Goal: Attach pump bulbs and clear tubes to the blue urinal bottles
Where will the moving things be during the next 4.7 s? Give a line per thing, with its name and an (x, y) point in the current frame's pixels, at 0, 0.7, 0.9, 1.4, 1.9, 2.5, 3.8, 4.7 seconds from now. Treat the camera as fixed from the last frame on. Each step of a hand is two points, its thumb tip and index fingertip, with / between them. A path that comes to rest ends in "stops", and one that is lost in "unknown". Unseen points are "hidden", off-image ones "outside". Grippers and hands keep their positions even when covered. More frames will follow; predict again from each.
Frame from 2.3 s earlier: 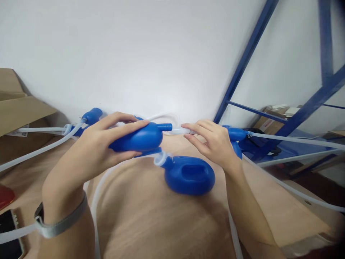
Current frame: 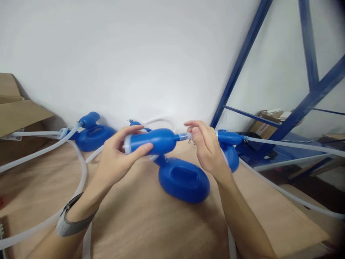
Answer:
blue pump bulb: (153, 142) (145, 138) (142, 135) (144, 136) (144, 137) (143, 140) (194, 157) hidden
blue urinal bottle: (184, 180) (184, 180) (184, 180) (184, 180) (184, 180) (184, 180) (189, 189) hidden
clear corrugated tube: (232, 245) (238, 252) (243, 258) outside outside outside outside hidden
metal spring hose clamp: (191, 140) (184, 133) (184, 125) (186, 130) (184, 131) (174, 135) hidden hidden
left hand: (152, 142)/(144, 130) (144, 136)/(137, 131) (138, 132)/(132, 127) (140, 135)/(133, 127) (141, 136)/(134, 128) (144, 139)/(136, 132) (199, 174)/(190, 149) (174, 246)/(193, 197)
right hand: (193, 127)/(185, 131) (193, 140)/(187, 133) (183, 136)/(177, 133) (197, 128)/(177, 138) (183, 133)/(175, 144) (172, 138)/(175, 153) (191, 173)/(193, 171) unknown

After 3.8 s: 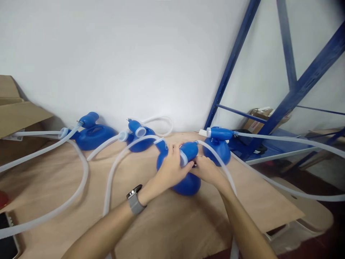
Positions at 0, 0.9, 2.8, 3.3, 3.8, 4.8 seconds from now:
blue pump bulb: (189, 151) hidden (176, 126) stops
blue urinal bottle: (185, 180) hidden (171, 141) stops
clear corrugated tube: (234, 248) hidden (194, 190) (192, 189) (185, 196) (185, 196)
blue pump bulb: (222, 133) (222, 133) (234, 132) (235, 124) (302, 62) (141, 149)
blue urinal bottle: (218, 152) (218, 152) (231, 160) (233, 153) (301, 121) (174, 172)
clear corrugated tube: (326, 147) (326, 147) (215, 113) (220, 111) (232, 137) (276, 204)
translucent cap with strap: (209, 132) (209, 132) hidden (233, 114) (295, 43) (132, 146)
left hand: (193, 166)/(185, 144) (172, 227)/(188, 186) (154, 162)/(157, 156) (154, 162)/(157, 156) (153, 162)/(158, 156) (141, 137)/(144, 138)

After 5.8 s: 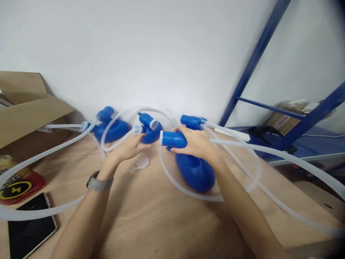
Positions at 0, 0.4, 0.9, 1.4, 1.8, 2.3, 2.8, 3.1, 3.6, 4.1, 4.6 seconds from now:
blue pump bulb: (176, 140) (180, 146) (175, 138) (155, 127) (158, 127) (161, 121) (181, 144) (195, 149) (197, 139) (146, 130) (127, 157)
clear corrugated tube: (337, 191) (341, 169) (334, 218) outside outside (280, 205) (315, 184) (344, 159) (301, 165) (284, 173) (269, 206)
white plastic ring: (161, 138) (157, 151) (149, 163) stops
metal spring hose clamp: hidden hidden hidden (179, 126) (183, 124) (185, 122) hidden hidden hidden hidden hidden
left hand: (152, 146)/(149, 141) (160, 159)/(149, 158) (156, 154)/(157, 140) (149, 126)/(143, 121) (153, 129)/(145, 121) (153, 133)/(145, 116) (171, 156)/(167, 143) (180, 144)/(182, 158) (162, 147)/(178, 145) (134, 142)/(129, 130) (120, 164)/(118, 155)
right hand: (171, 148)/(174, 132) (179, 153)/(173, 135) (173, 144)/(169, 121) (184, 125)/(179, 136) (183, 127)/(175, 135) (187, 120)/(184, 127) (216, 116)/(211, 120) (229, 112)/(225, 108) (220, 116)/(221, 112) (217, 116)/(214, 118) (176, 130)/(178, 128)

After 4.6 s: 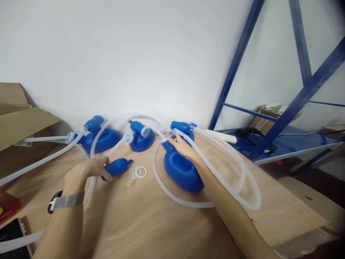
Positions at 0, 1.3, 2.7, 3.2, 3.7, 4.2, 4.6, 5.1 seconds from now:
blue pump bulb: (117, 168) (110, 176) (110, 176) (116, 170) (113, 171) (163, 150) (168, 140) (167, 142)
blue urinal bottle: (183, 170) (180, 175) (184, 178) (183, 172) stops
clear corrugated tube: (257, 205) (266, 199) (270, 207) stops
left hand: (110, 176)/(108, 166) (159, 139)/(160, 146) (155, 155)/(141, 165) (125, 162)/(122, 163) (121, 166)/(117, 166) (168, 153)/(164, 153) (150, 131)/(148, 139) (153, 134)/(155, 130)
right hand: (167, 136)/(169, 134) (162, 158)/(161, 151) (164, 178)/(159, 167) (163, 165)/(159, 152) (163, 164)/(158, 149) (165, 149)/(157, 132) (177, 139)/(173, 127) (169, 143)/(166, 133)

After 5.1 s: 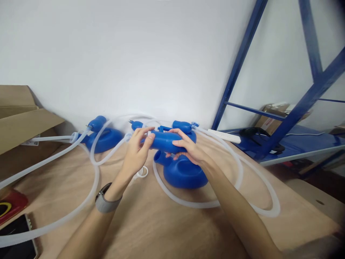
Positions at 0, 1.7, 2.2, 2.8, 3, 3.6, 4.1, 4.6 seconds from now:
blue pump bulb: (166, 142) (118, 177) (118, 177) (118, 177) (118, 177) (118, 177) (116, 171) (108, 160)
translucent cap with strap: (136, 178) (136, 178) (136, 178) (136, 178) (136, 178) (136, 178) (136, 178) (126, 174)
white plastic ring: (142, 171) hidden (161, 154) (160, 158) (161, 158) (159, 158) stops
right hand: (170, 143)/(167, 133) (173, 150)/(168, 150) (174, 159)/(170, 154) (174, 162)/(170, 156) (174, 162)/(169, 155) (173, 155)/(172, 156) (161, 160)/(163, 154) (130, 179)/(126, 178)

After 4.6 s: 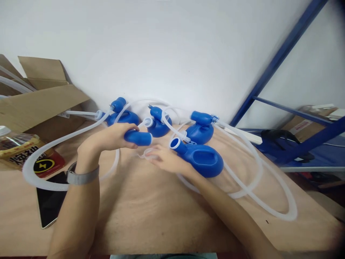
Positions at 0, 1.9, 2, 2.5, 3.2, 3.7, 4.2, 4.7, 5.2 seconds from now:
blue pump bulb: (137, 137) (184, 139) (183, 138) (181, 129) (186, 132) (184, 128) (186, 135) (176, 132) (147, 153)
translucent cap with strap: (147, 154) (195, 142) (196, 143) (191, 120) (192, 122) (197, 129) (203, 137) (188, 133) (157, 158)
left hand: (139, 144)/(140, 133) (176, 126)/(172, 127) unknown
right hand: (150, 159)/(145, 158) (190, 151)/(184, 140) (184, 153)/(181, 141) (194, 123)/(181, 111) (195, 125)/(187, 127) (186, 122)/(186, 118) (191, 130)/(196, 126) (185, 126)/(181, 124) (188, 140)/(186, 135)

